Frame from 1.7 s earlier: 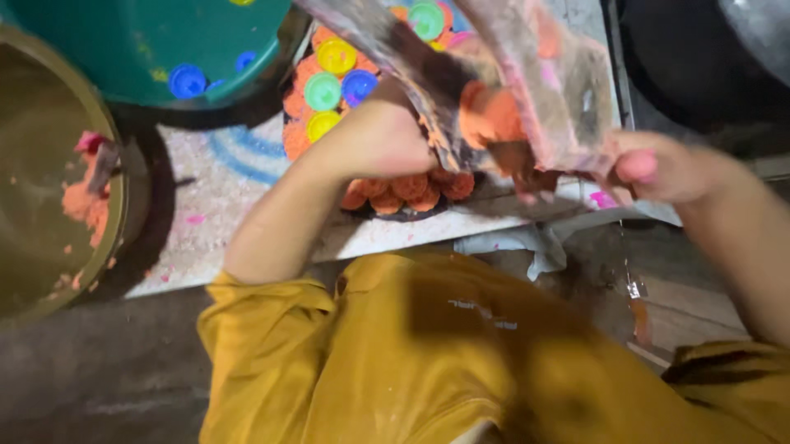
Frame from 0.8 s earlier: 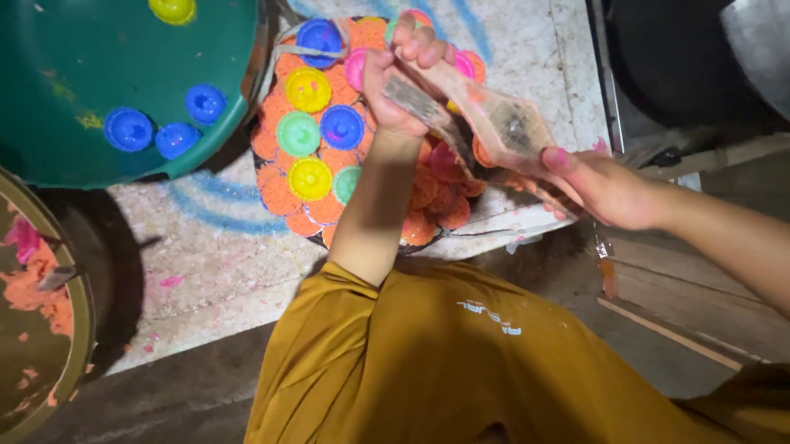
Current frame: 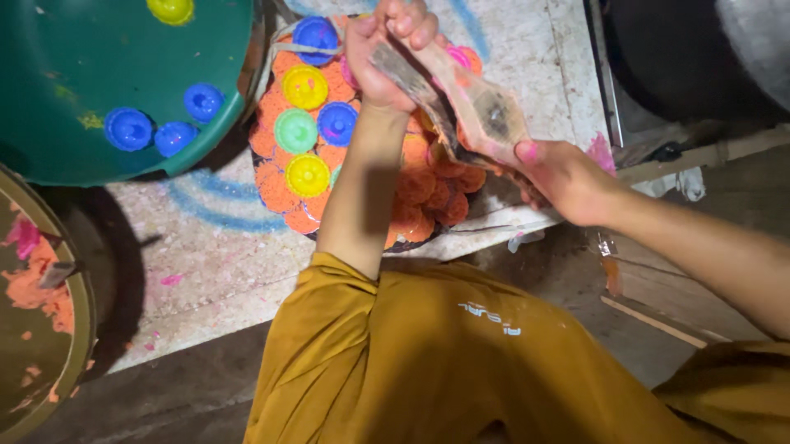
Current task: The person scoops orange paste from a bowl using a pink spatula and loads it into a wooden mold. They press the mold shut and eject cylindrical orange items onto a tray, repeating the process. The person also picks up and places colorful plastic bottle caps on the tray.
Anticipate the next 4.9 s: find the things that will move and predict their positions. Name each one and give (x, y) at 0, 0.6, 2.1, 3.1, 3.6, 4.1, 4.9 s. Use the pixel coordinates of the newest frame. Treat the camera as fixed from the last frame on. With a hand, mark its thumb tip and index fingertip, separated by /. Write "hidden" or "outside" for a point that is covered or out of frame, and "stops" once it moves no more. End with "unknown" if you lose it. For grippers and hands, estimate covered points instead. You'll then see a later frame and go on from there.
wooden press with brass nozzle: (481, 123) (501, 109) (567, 93) (475, 58) (476, 53) (466, 46) (498, 25)
left hand: (374, 22)/(392, 25) (387, 1)/(407, 14) (424, 106)/(428, 103) outside/(383, 1) outside outside (410, 37)/(417, 45)
right hand: (521, 144)/(513, 183) (544, 129)/(541, 175) (622, 145)/(552, 141) (514, 63)/(523, 112) (515, 58)/(524, 99) (514, 52)/(517, 89) (542, 47)/(531, 86)

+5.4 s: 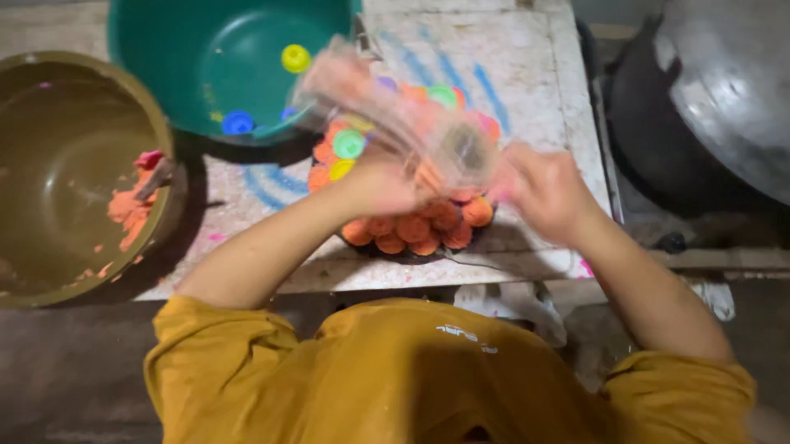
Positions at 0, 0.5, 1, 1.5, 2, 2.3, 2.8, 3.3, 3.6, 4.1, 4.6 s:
wooden press with brass nozzle: (438, 148) outside outside outside outside (16, 302) outside outside outside outside outside
wooden scooping stick: (153, 184) (153, 184) (153, 184) (126, 161) (89, 129) (117, 227) (72, 308) (117, 277) (133, 175) (163, 193) (180, 185)
left hand: (436, 185)/(445, 146) (250, 440)/(278, 394) outside outside outside (10, 300)/outside outside outside outside (9, 312)/outside outside
right hand: (504, 194)/(513, 183) (317, 419)/(336, 365) (90, 370)/(107, 328) (87, 256)/(77, 237) outside outside outside (48, 304)/(23, 292) outside outside outside

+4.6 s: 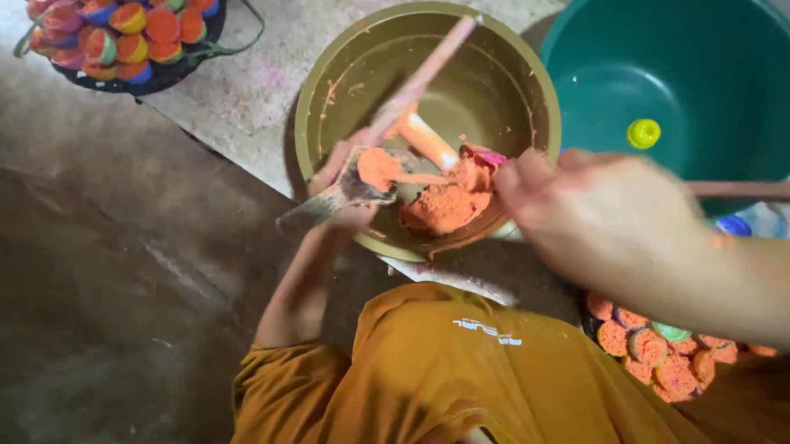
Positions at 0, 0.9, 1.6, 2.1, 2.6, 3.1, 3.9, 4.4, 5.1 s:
wooden press with brass nozzle: (375, 166) (407, 172) (366, 127) (343, 117) (324, 104) (549, 223) outside outside outside
wooden scooping stick: (592, 186) (522, 210) (449, 202) (461, 150) (453, 181) (470, 160) stops
left hand: (392, 175)/(385, 137) (405, 170)/(398, 125) (377, 132)/(357, 95) (374, 145)/(367, 124) (362, 146)/(357, 139) (489, 272)/(514, 254) outside outside (766, 200)/(789, 204)
right hand: (531, 211)/(522, 193) (455, 204)/(462, 197) (467, 205)/(455, 194) (469, 186)/(459, 169) (476, 192)/(470, 172) (678, 200)/(647, 112) outside outside outside

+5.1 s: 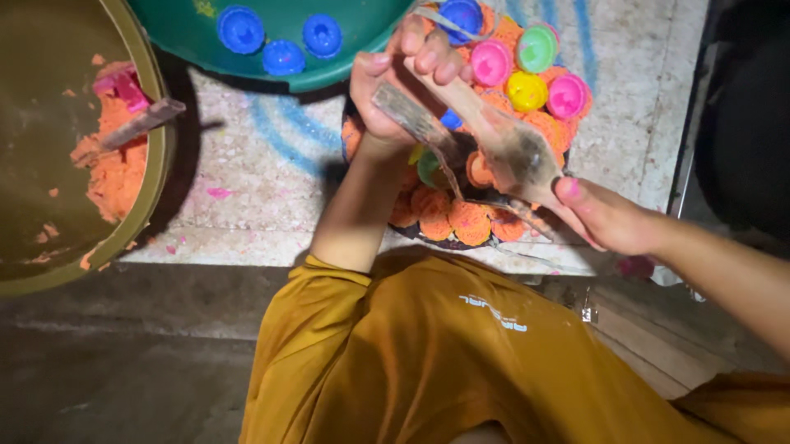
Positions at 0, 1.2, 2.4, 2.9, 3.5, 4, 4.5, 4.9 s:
wooden press with brass nozzle: (500, 160) (491, 144) (572, 142) (639, 198) (662, 210) (638, 207) (563, 202) (598, 165)
round tray of colorful paste-filled cups: (463, 130) (463, 130) (463, 130) (463, 130) (462, 135) (497, 154) (508, 171) (508, 171)
left hand: (381, 60)/(405, 53) (373, 24)/(402, 27) (371, 165)/(379, 132) (355, 76)/(370, 43) (342, 109)/(353, 118) (396, 177)/(390, 178) (469, 79)/(537, 77) (525, 24)/(549, 63)
right hand: (567, 179)/(570, 229) (543, 164)/(529, 211) (610, 206)/(546, 169) (648, 270)/(601, 210) (662, 276)/(622, 218) (653, 274)/(603, 245) (620, 224)/(552, 241) (636, 188)/(605, 239)

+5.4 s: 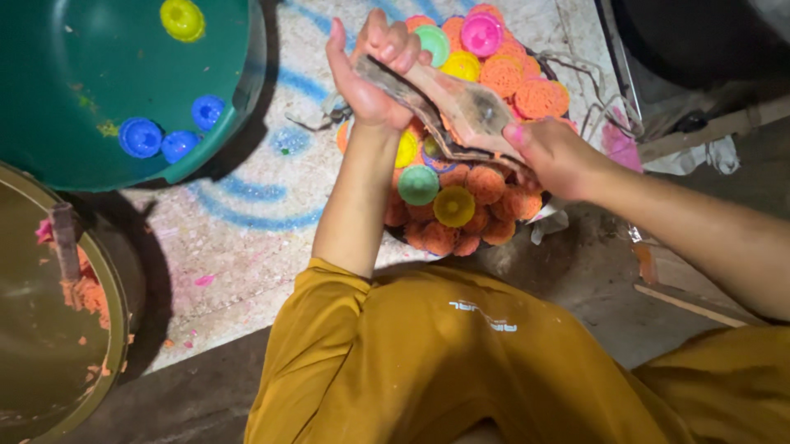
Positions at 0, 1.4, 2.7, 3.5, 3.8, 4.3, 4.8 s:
wooden press with brass nozzle: (469, 121) (487, 114) outside outside outside outside outside
wooden scooping stick: (67, 249) (67, 249) (67, 249) (126, 281) (131, 228) (175, 281) (114, 258)
left hand: (334, 26)/(370, 51) (391, 56)/(433, 75) outside outside outside outside outside
right hand: (514, 129)/(514, 168) (525, 131)/(530, 156) outside outside outside outside outside

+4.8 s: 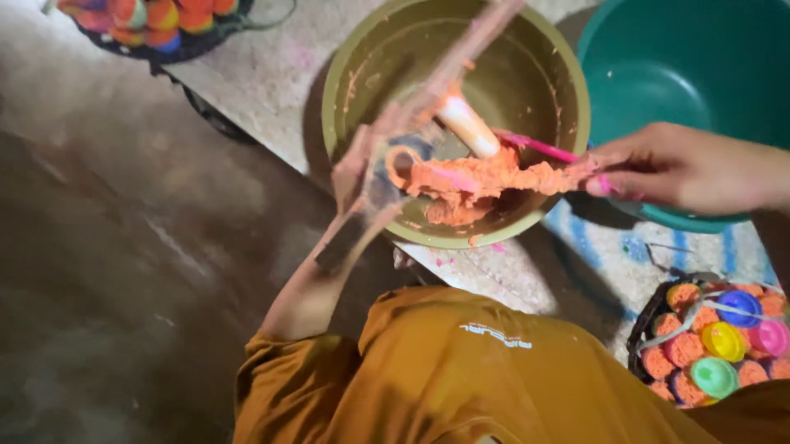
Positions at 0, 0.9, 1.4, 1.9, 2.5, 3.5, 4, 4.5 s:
wooden press with brass nozzle: (397, 163) (418, 173) (422, 163) (392, 156) (362, 138) (347, 130) (376, 110) (347, 87)
wooden scooping stick: (580, 170) (524, 190) (536, 195) (608, 119) (591, 165) (448, 131) (461, 133) (513, 152)
left hand: (414, 162)/(400, 116) (404, 150)/(417, 126) (435, 170)/(421, 118) (414, 155)/(404, 108) (379, 136)/(373, 108) (375, 132)/(342, 89) (390, 119)/(355, 79) (380, 127)/(374, 102)
right hand: (583, 188)/(556, 178) (480, 202)/(478, 190) (489, 194)/(485, 178) (555, 163)/(513, 146) (533, 182)/(529, 165) (476, 177)/(466, 139) (470, 156)/(461, 137) (509, 154)/(521, 126)

